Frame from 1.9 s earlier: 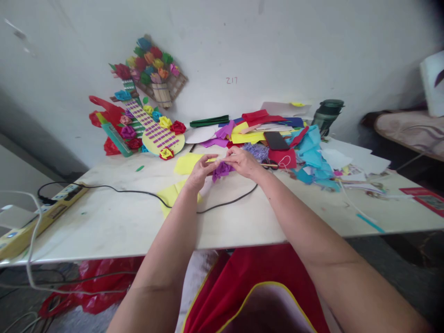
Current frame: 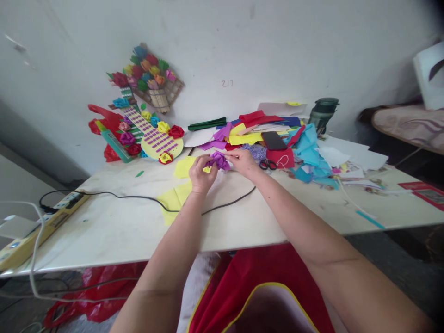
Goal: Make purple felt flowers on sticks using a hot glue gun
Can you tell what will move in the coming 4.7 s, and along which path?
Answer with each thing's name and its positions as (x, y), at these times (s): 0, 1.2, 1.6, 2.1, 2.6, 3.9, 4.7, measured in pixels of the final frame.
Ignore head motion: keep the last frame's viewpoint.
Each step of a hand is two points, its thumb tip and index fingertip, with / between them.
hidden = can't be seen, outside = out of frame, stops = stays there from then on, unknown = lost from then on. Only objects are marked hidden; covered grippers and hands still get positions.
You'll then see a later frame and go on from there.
purple flower: (219, 162) (217, 168) stops

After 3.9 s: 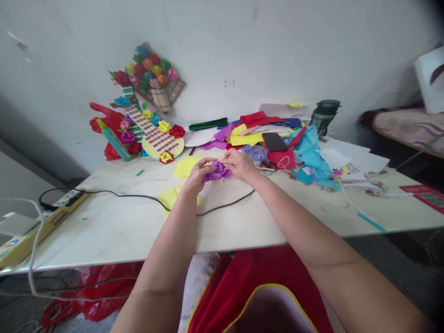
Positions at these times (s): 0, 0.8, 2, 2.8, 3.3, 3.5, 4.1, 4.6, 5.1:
purple flower: (218, 172) (220, 171) (202, 160) (212, 164) (212, 164) (212, 164) (212, 165) (211, 165) (203, 163)
thin wooden stick: (236, 165) (240, 162) (215, 143) (222, 153) (223, 153) (224, 153) (227, 150) (226, 149) (219, 142)
white hot glue gun: hidden hidden (233, 165) (241, 151) (243, 151) (243, 151) (241, 150) (240, 150) (235, 160)
left hand: (217, 168)/(215, 161) (216, 162)/(215, 165) (190, 155)/(192, 158) (203, 158)/(202, 160) (203, 157)/(203, 161) (203, 158)/(203, 162) (203, 157)/(204, 161) (203, 157)/(203, 162) (195, 155)/(196, 160)
right hand: (223, 163)/(218, 164) (224, 163)/(219, 163) (235, 169)/(239, 164) (234, 166)/(240, 165) (235, 165)/(241, 164) (234, 166)/(241, 164) (232, 163)/(235, 159) (232, 162)/(234, 157) (237, 168)/(235, 162)

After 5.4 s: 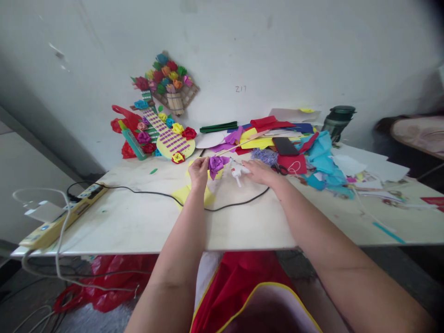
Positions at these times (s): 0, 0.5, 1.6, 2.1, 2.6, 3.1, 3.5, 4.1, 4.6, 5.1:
purple flower: (217, 164) (222, 167) (227, 169) (225, 167) (225, 168) (225, 166) (222, 166) (225, 167) (232, 172) (234, 170)
thin wooden stick: (232, 152) (239, 156) (243, 165) (241, 164) (242, 165) (245, 164) (244, 164) (244, 161) (244, 160) (244, 156)
left hand: (210, 157)/(210, 160) (215, 160)/(215, 163) (227, 168)/(218, 158) (224, 166)/(218, 158) (225, 166)/(219, 157) (224, 166)/(220, 157) (221, 166)/(218, 157) (223, 167)/(216, 156) (232, 171)/(227, 158) (234, 172)/(225, 163)
right hand: (246, 173)/(241, 163) (242, 160)/(244, 156) (240, 165)/(233, 163) (241, 165)/(236, 162) (243, 165)/(238, 164) (243, 163)/(239, 165) (244, 163)/(243, 167) (233, 162)/(239, 168) (238, 162)/(242, 167) (238, 162)/(242, 166)

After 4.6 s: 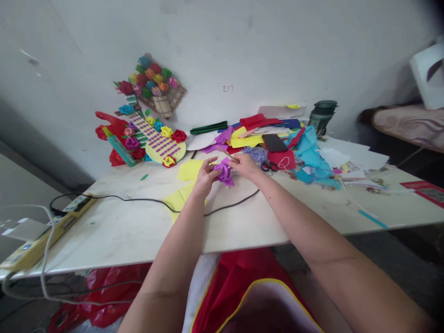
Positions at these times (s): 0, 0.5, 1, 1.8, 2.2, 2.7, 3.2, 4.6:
purple flower: (223, 172) (224, 171) (226, 171) (222, 169) (222, 171) (221, 178) (220, 182) (225, 180)
thin wooden stick: (234, 160) (234, 156) (234, 156) (235, 156) (236, 162) (235, 165) (235, 167) (241, 167)
left hand: (223, 171)/(217, 159) (224, 173)/(215, 164) (225, 173)/(218, 167) (222, 172)/(214, 163) (222, 172)/(214, 158) (217, 166)/(218, 166) (218, 169)/(220, 171) (221, 171)/(219, 175)
right hand: (228, 162)/(233, 167) (228, 162)/(233, 166) (229, 162)/(231, 165) (227, 156)/(228, 161) (228, 159)/(223, 158) (225, 167)/(218, 165) (225, 169)/(216, 167) (224, 169)/(221, 170)

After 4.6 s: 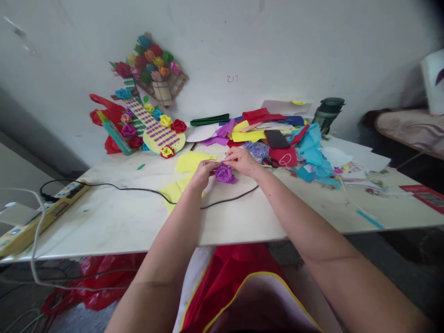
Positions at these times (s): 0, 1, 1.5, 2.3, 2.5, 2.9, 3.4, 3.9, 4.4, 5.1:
purple flower: (224, 174) (223, 173) (224, 173) (227, 166) stops
left hand: (221, 164)/(218, 169) (222, 164)/(217, 169) (222, 161)/(221, 168) (227, 169)/(223, 160) (227, 168)/(219, 156) (226, 166)/(216, 149) (227, 166)/(220, 152) (227, 164)/(222, 157) stops
right hand: (223, 163)/(221, 164) (226, 164)/(226, 169) (226, 163)/(223, 165) (227, 159)/(224, 160) (227, 158)/(224, 160) stops

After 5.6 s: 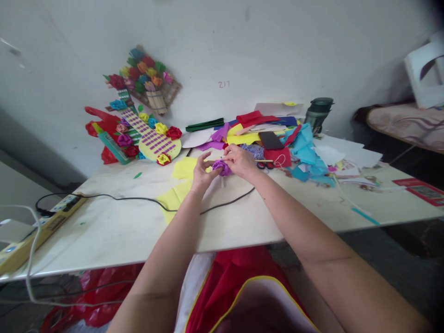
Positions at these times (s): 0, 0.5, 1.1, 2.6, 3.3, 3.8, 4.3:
purple flower: (221, 168) (222, 169) (212, 164) stops
thin wooden stick: (241, 161) (242, 159) (228, 151) (222, 156) stops
white hot glue gun: hidden hidden (225, 170) (237, 153) stops
right hand: (224, 160)/(222, 163) (224, 161)/(222, 163) (226, 156)/(224, 155) (230, 167)/(238, 165) (232, 166)/(234, 162) (231, 164)/(231, 159) (231, 163)/(232, 158)

